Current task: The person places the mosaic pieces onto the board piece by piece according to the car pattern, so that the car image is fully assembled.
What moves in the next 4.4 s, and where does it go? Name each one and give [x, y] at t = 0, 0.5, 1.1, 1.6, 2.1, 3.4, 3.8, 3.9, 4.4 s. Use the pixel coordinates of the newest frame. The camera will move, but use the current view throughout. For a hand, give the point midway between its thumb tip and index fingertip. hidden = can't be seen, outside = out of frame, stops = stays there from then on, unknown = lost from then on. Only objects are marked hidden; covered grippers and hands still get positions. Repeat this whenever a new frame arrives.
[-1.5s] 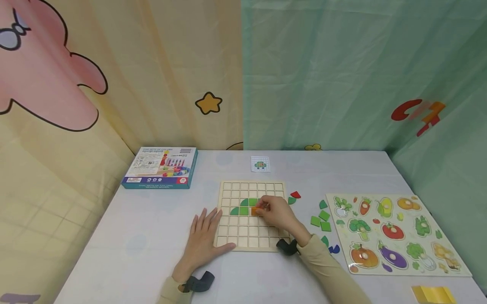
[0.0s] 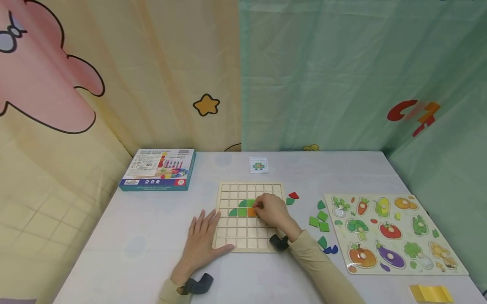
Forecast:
red quarter-circle tile: [294, 196] [294, 196] [294, 196] [294, 196] [293, 195] [302, 198] [294, 203] [289, 205] [273, 207]
right hand: [252, 211] [253, 212] [268, 211] [291, 201] [293, 196] [298, 201] [292, 207] [288, 209] [270, 212]

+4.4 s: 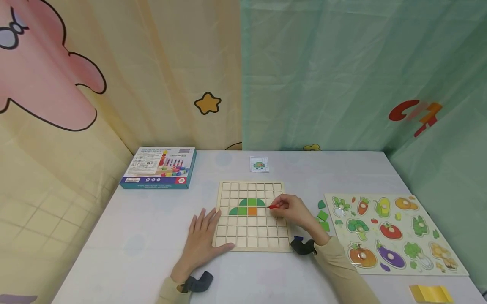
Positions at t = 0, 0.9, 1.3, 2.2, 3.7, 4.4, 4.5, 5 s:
red quarter-circle tile: [273, 206] [260, 211] stops
right hand: [271, 211] [260, 212] [260, 212] [268, 213] [290, 204] [319, 201] [323, 203] [321, 205]

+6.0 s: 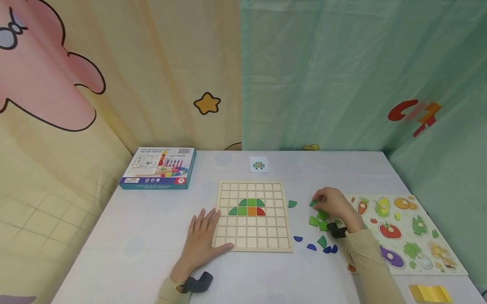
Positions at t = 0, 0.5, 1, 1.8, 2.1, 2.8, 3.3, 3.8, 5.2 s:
dark green quarter-circle tile: [313, 203] [313, 202] [314, 203] [297, 202] [279, 206] [270, 211] stops
right hand: [313, 206] [312, 205] [313, 206] [296, 205] [280, 209] [270, 213] [269, 213] [270, 214] [291, 206]

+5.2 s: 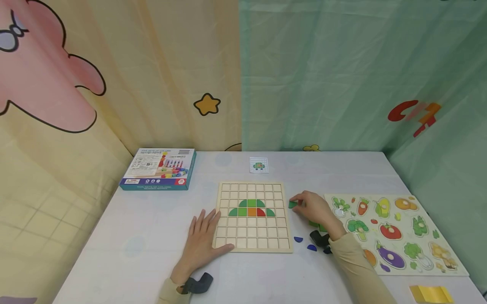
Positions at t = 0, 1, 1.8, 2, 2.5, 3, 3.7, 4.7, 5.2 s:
dark green quarter-circle tile: [292, 204] [295, 211] [296, 213] [296, 214] [292, 211] [264, 214] [233, 218] stops
right hand: [291, 206] [293, 215] [294, 216] [296, 217] [292, 212] [264, 217] [233, 219] stops

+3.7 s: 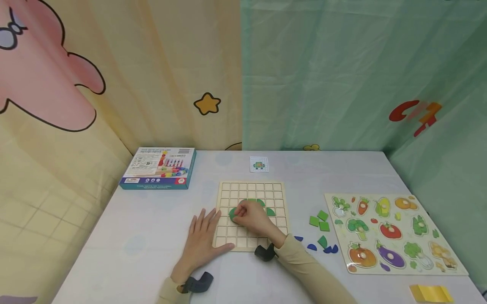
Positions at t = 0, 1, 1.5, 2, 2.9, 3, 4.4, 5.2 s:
light green square tile: [314, 221] [314, 221] [314, 221] [314, 221] [314, 220] [314, 220] [301, 216] [254, 220]
right hand: [233, 219] [231, 222] [232, 222] [253, 215] [306, 224] [309, 223] [298, 218] [252, 221]

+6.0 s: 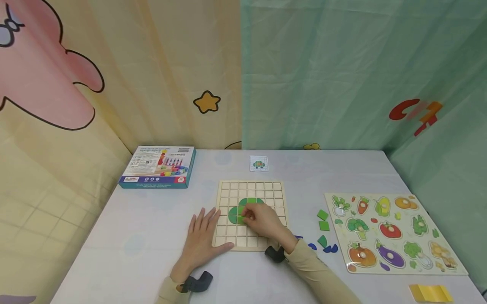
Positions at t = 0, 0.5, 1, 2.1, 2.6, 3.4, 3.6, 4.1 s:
right hand: [241, 220] [242, 219] [242, 219] [262, 223] [308, 216] [321, 218] [316, 217] [315, 217]

